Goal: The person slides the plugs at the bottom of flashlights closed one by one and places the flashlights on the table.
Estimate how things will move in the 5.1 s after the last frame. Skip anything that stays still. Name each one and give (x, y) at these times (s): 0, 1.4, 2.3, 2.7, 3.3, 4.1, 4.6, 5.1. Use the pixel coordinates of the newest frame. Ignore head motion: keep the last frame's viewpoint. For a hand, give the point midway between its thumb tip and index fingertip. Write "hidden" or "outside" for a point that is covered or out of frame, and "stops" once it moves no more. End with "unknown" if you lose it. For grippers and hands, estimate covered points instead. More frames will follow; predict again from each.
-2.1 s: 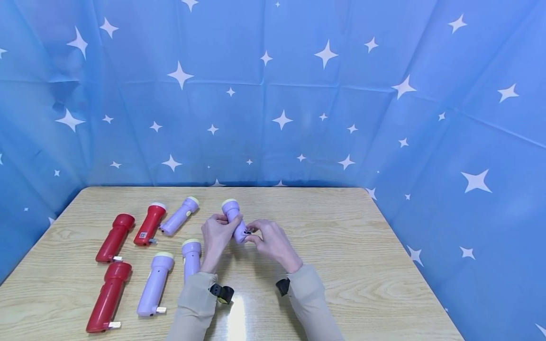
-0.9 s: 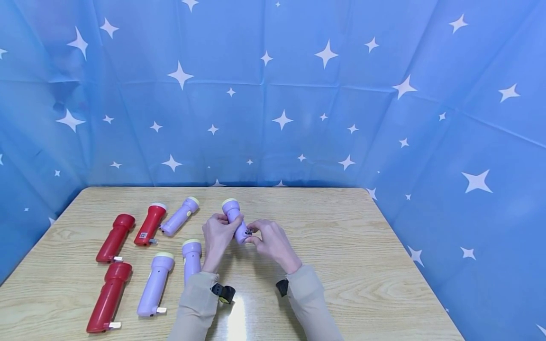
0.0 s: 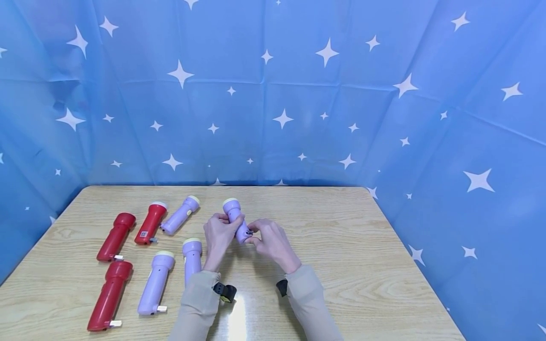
purple flashlight: (237, 221) (238, 221) (243, 220) (255, 220) (290, 228) (300, 233) stops
left hand: (243, 218) (243, 219) (249, 216) (261, 217) (296, 222) (307, 228) (300, 229) (271, 230)
right hand: (253, 236) (254, 236) (257, 238) (269, 237) (322, 218) (319, 220) (310, 220) (308, 222)

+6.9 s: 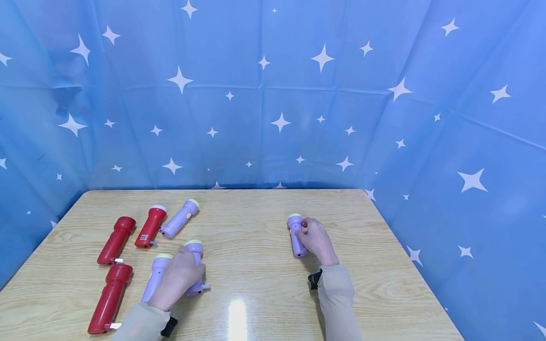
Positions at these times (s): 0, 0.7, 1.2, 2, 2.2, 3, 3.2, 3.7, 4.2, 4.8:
purple flashlight: (195, 267) (211, 248) (224, 239) (235, 229) (237, 227) (239, 223) stops
left hand: (196, 261) (211, 240) (226, 233) (242, 229) (243, 226) (245, 220) (245, 220) (246, 219) (247, 220) (249, 223)
right hand: (305, 228) (305, 226) (301, 223) (286, 222) (281, 223) (263, 231) (261, 233) stops

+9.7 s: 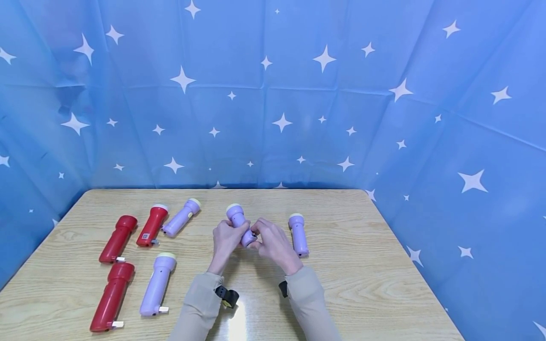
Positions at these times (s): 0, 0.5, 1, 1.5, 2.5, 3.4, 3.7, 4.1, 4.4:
purple flashlight: (241, 225) (241, 225) (244, 224) (254, 225) (282, 236) stops
left hand: (251, 226) (251, 227) (252, 224) (262, 224) (291, 234) (290, 233) (288, 234) (273, 231) (248, 231)
right hand: (257, 239) (257, 241) (259, 240) (274, 233) (304, 230) stops

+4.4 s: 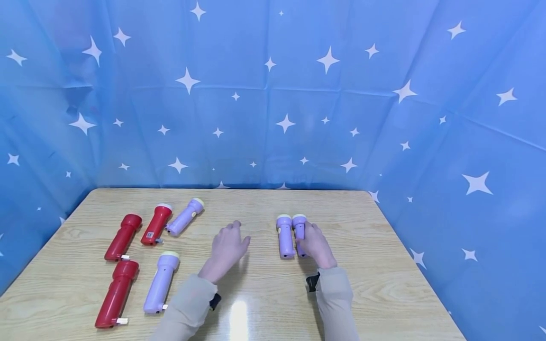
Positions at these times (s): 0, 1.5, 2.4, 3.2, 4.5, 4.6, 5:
purple flashlight: (162, 282) (163, 283) (168, 279) (179, 271) (212, 250) (215, 247) (225, 238)
left hand: (251, 231) (172, 286) (177, 282) (188, 274) (221, 253) (224, 251) (233, 239)

